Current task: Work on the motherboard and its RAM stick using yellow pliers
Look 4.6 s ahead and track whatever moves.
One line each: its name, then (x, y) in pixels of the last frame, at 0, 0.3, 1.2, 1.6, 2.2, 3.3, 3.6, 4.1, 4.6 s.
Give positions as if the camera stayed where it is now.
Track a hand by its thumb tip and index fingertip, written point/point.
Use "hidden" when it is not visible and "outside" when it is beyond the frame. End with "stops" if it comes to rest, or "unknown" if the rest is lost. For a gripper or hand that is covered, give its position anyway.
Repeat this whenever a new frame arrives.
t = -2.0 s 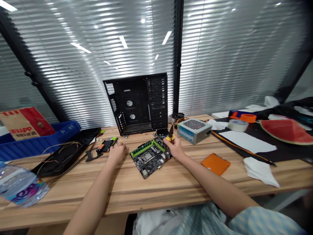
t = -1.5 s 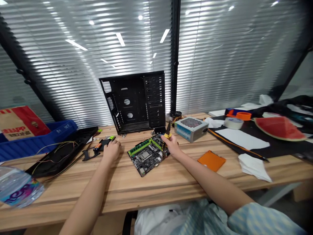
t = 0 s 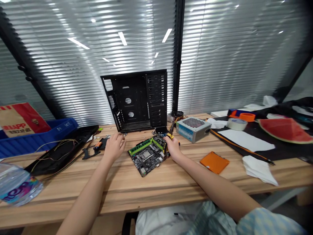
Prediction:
yellow-handled pliers: (170, 134) (169, 135) (170, 135) (169, 136) (165, 139) (165, 139) (165, 139) stops
left hand: (125, 141)/(125, 140) (122, 140)/(121, 137) (117, 140)/(118, 139) (121, 141)/(122, 140) (130, 147)/(129, 152) (128, 152)/(128, 158) (129, 153)/(129, 156) (130, 150)/(129, 156) (130, 148)/(128, 155)
right hand: (165, 137)/(165, 139) (164, 138)/(164, 137) (164, 137)/(165, 137) (163, 138)/(164, 138) (159, 142)/(162, 142) (158, 142)/(161, 143) (158, 142)/(161, 143) (158, 142)/(162, 144) (159, 139)/(160, 139)

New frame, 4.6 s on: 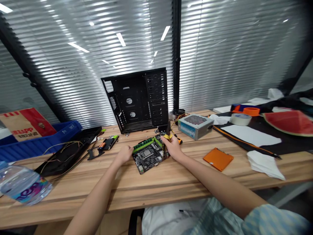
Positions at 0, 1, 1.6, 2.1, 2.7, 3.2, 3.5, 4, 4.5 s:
right hand: (161, 137)/(162, 138) (165, 132)/(167, 133) (164, 134)/(166, 133) (163, 135)/(166, 136) (163, 137)/(166, 137) stops

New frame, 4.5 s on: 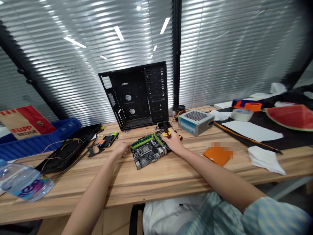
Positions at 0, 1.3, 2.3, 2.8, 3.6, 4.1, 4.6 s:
yellow-handled pliers: (167, 133) (167, 133) (169, 132) (173, 128) (167, 132) stops
right hand: (161, 135)/(165, 136) (161, 135)/(166, 136) (162, 133)/(168, 133) (165, 128)/(169, 131) (160, 133)/(163, 135) stops

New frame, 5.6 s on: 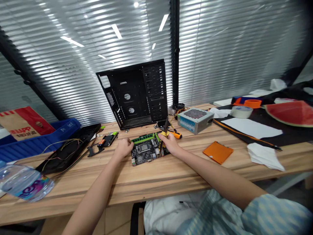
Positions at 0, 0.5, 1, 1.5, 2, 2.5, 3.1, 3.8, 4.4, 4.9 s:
right hand: (158, 134)/(162, 137) (157, 135)/(161, 138) (160, 131)/(162, 132) (160, 131)/(164, 132) (161, 131)/(165, 133) (161, 130)/(166, 133) (161, 130)/(165, 132) (159, 132)/(163, 132) stops

